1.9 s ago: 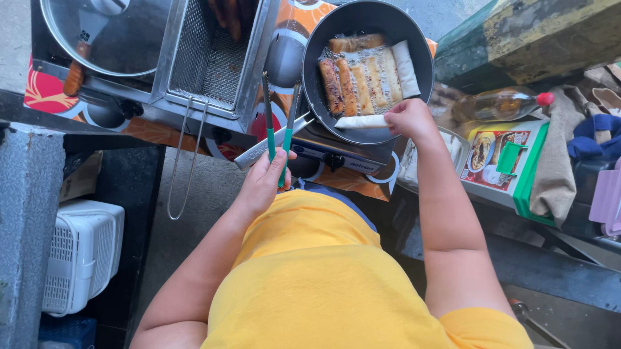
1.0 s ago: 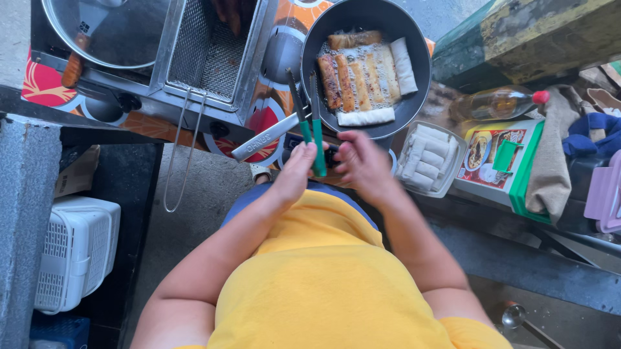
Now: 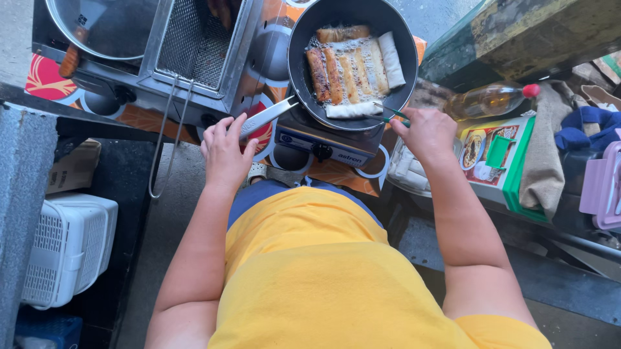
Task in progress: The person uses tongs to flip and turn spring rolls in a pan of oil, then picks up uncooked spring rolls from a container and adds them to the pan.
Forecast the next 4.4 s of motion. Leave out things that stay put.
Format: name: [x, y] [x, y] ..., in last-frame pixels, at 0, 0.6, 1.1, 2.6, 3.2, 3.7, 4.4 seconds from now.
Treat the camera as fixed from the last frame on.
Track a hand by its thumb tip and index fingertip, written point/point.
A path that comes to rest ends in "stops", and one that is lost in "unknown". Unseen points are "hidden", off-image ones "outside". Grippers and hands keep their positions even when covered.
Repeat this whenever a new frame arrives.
green-handled metal tongs: [390, 115] [363, 113] [340, 117] [351, 105] [353, 100] [346, 101] [341, 104]
left hand: [257, 144]/[243, 117] [265, 143]/[258, 120] [278, 146]/[269, 126] stops
right hand: [390, 124]/[403, 114] [366, 124]/[378, 131] [334, 121]/[349, 122] [351, 112]/[363, 113] [354, 107]/[367, 109] [344, 106]/[361, 106] [343, 110]/[357, 107]

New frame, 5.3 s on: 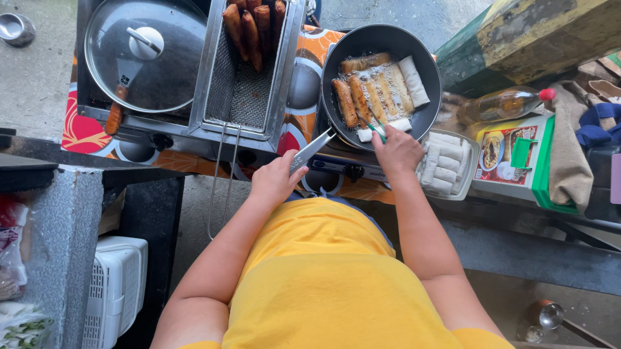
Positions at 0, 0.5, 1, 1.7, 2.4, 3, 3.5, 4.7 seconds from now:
green-handled metal tongs: [375, 126] [387, 121] [387, 123] [382, 119] [373, 122] [386, 122] [405, 115] [386, 122]
right hand: [375, 133]/[386, 132] [390, 130]/[402, 130] [390, 128]/[399, 127] [384, 127]/[394, 123] [374, 128]/[384, 121] [383, 127]/[395, 124] [402, 123]/[413, 121] [385, 128]/[395, 128]

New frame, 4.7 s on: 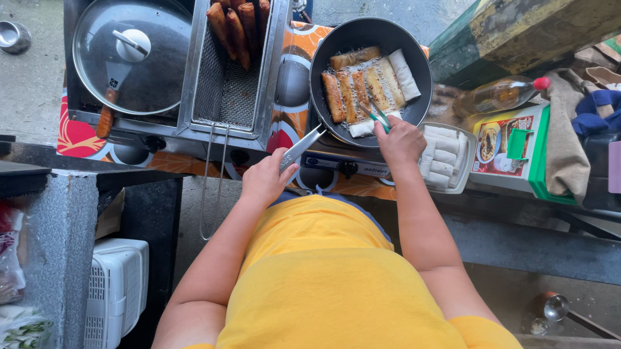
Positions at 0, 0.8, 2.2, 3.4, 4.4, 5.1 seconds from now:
green-handled metal tongs: [378, 116] [399, 107] [402, 106] [393, 111] [399, 98] [369, 67]
right hand: [377, 122]/[387, 122] [404, 113]/[414, 109] [404, 113]/[413, 110] [392, 117]/[403, 115] [399, 105]/[411, 102] [373, 82]/[380, 69]

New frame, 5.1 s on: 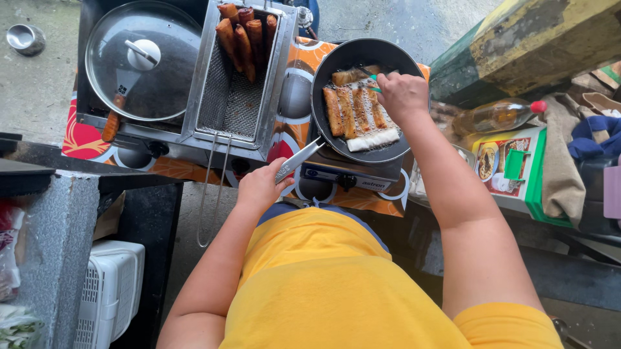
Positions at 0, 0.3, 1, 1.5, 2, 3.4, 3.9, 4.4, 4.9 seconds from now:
green-handled metal tongs: [375, 80] [369, 73] [379, 76] [379, 72] [375, 75] [398, 183] [394, 185] [392, 185] [397, 182]
right hand: [377, 95]/[385, 82] [376, 86]/[383, 78] [385, 86]/[387, 77] [384, 82]/[390, 75] [383, 83]/[381, 75] [392, 194]/[411, 187] [385, 197]/[407, 192] [386, 196]/[403, 192] [394, 193]/[411, 190]

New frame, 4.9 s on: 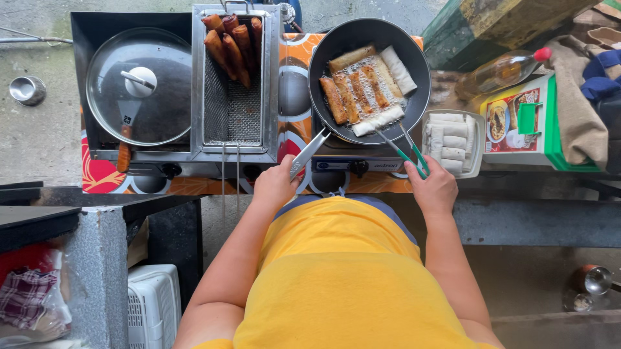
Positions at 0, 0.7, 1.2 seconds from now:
green-handled metal tongs: [407, 151] [362, 131] [350, 130]
right hand: [406, 163]/[422, 157] [360, 138]/[374, 141] [349, 136]/[363, 141]

